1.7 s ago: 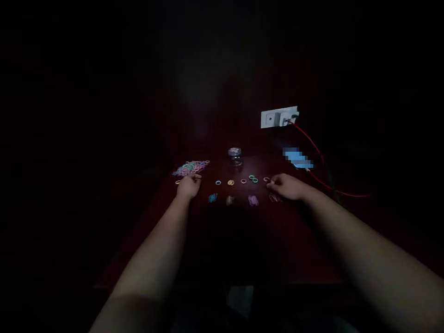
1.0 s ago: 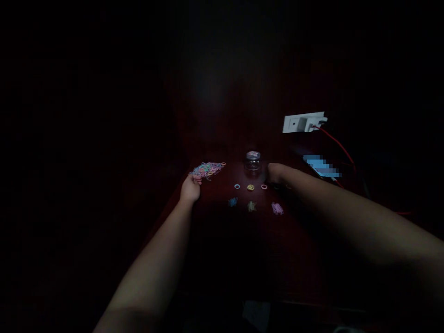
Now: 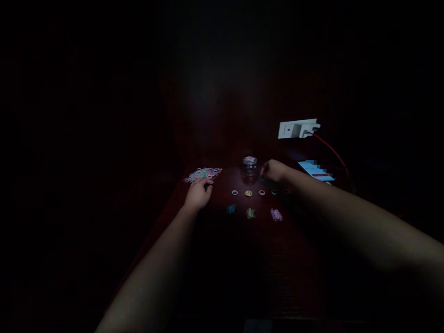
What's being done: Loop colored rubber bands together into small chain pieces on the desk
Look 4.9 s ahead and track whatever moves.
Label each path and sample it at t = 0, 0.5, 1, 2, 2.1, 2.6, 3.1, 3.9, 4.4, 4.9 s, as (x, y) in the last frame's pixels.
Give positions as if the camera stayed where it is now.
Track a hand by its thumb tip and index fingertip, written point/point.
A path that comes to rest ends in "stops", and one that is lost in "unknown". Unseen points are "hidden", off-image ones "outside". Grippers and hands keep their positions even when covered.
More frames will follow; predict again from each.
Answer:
green rubber band: (261, 177) (266, 180) (267, 196) (270, 196) (270, 196) stops
left hand: (211, 186)/(213, 183) (268, 187)/(265, 187) (264, 195)/(261, 193) (267, 197)/(267, 196) (266, 197)/(267, 196) (267, 196)/(267, 197) (266, 197)/(265, 197) (268, 198)/(267, 199) stops
right hand: (264, 179)/(262, 179) (266, 181)/(266, 183) (271, 204)/(267, 199) (274, 196)/(271, 199) (274, 196)/(272, 199) (273, 198)/(270, 198) (274, 196)/(274, 199) (276, 199)/(274, 200) stops

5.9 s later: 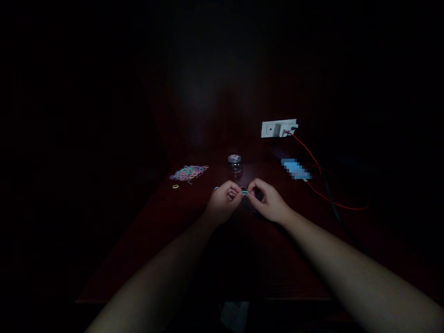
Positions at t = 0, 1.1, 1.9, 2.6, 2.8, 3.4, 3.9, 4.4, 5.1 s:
green rubber band: (244, 192) (247, 194) (245, 190) (246, 193) (262, 180) (253, 186) hidden hidden hidden
left hand: (244, 194)/(241, 194) (247, 197)/(245, 194) (245, 193)/(243, 192) (245, 194)/(244, 191) (243, 193)/(243, 190) (212, 184)/(213, 183) (202, 191)/(194, 183) (196, 185)/(194, 182) (216, 182)/(216, 178)
right hand: (249, 194)/(249, 195) (250, 191)/(249, 192) (248, 191)/(245, 192) (251, 188)/(248, 190) (264, 180)/(261, 181) (256, 184)/(256, 185) (255, 188)/(254, 189) (256, 188)/(254, 190) (243, 195)/(241, 190)

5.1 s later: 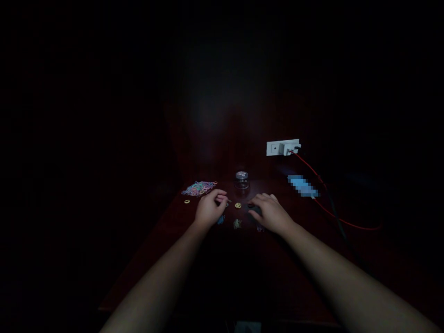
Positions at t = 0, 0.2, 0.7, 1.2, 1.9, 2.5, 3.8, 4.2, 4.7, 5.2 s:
small paper clip: (228, 201) (242, 201) (246, 209) (247, 208) (246, 210) (246, 210) (246, 212) (245, 215) (238, 219) (238, 219)
left hand: (225, 197)/(225, 193) (239, 201)/(239, 198) (243, 208)/(243, 206) (244, 210)/(245, 208) (242, 210)/(244, 208) (243, 211)/(246, 211) (242, 212)/(242, 213) (240, 213)/(241, 215) (236, 218)/(237, 220) (236, 218)/(239, 218)
right hand: (251, 210)/(248, 205) (251, 210)/(247, 201) (249, 212)/(247, 212) (251, 210)/(249, 211) (251, 212)/(248, 212) (251, 213)/(249, 213) (252, 213)/(250, 214) (250, 218)/(249, 220) (253, 215)/(251, 216) (253, 214)/(251, 216)

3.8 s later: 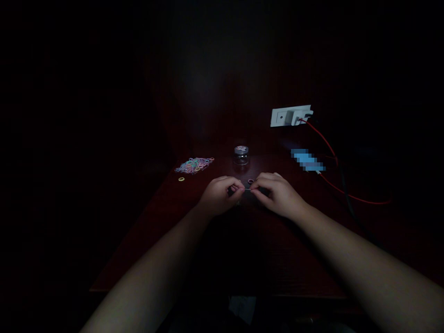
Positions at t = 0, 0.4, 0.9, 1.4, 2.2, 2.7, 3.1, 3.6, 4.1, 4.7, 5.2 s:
yellow rubber band: (181, 179) (181, 179) (181, 179) (181, 179) (181, 179) (181, 179) (180, 179) (178, 179) (177, 179) (189, 175) (244, 191)
small paper clip: (248, 190) (246, 193) (237, 197) (238, 197) hidden hidden hidden hidden hidden hidden hidden
left hand: (243, 190)/(243, 191) (241, 191)/(241, 193) (236, 196)/(236, 198) (236, 196)/(239, 196) (231, 200)/(241, 204) (205, 179)/(213, 177) (194, 180)/(196, 177) (190, 178)/(189, 173) (175, 183)/(179, 178) (189, 175)/(191, 173) (245, 196)/(243, 191)

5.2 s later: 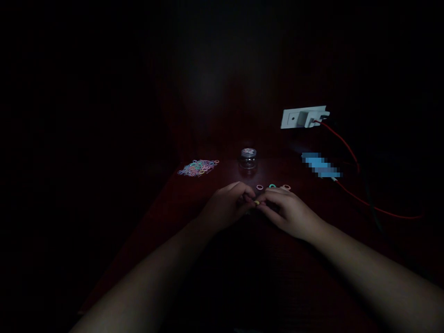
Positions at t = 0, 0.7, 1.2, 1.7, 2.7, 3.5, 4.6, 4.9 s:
left hand: (256, 206)/(253, 201) (252, 206)/(253, 207) (255, 209)/(251, 208) (257, 214)/(255, 211) (256, 205)/(257, 201) (256, 206)/(258, 201) (254, 206)/(253, 204) (252, 206)/(251, 206)

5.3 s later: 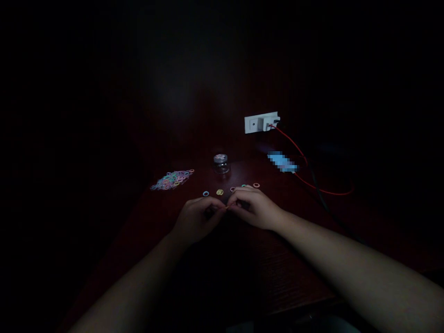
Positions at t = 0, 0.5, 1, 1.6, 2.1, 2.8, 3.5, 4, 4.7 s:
left hand: (224, 210)/(224, 210) (224, 211)/(223, 211) (224, 212)/(223, 211) (224, 210)/(223, 212) (223, 214)/(223, 212) (226, 219)/(229, 212) (225, 210)/(225, 208) (225, 211)/(224, 210) (222, 213)/(225, 209)

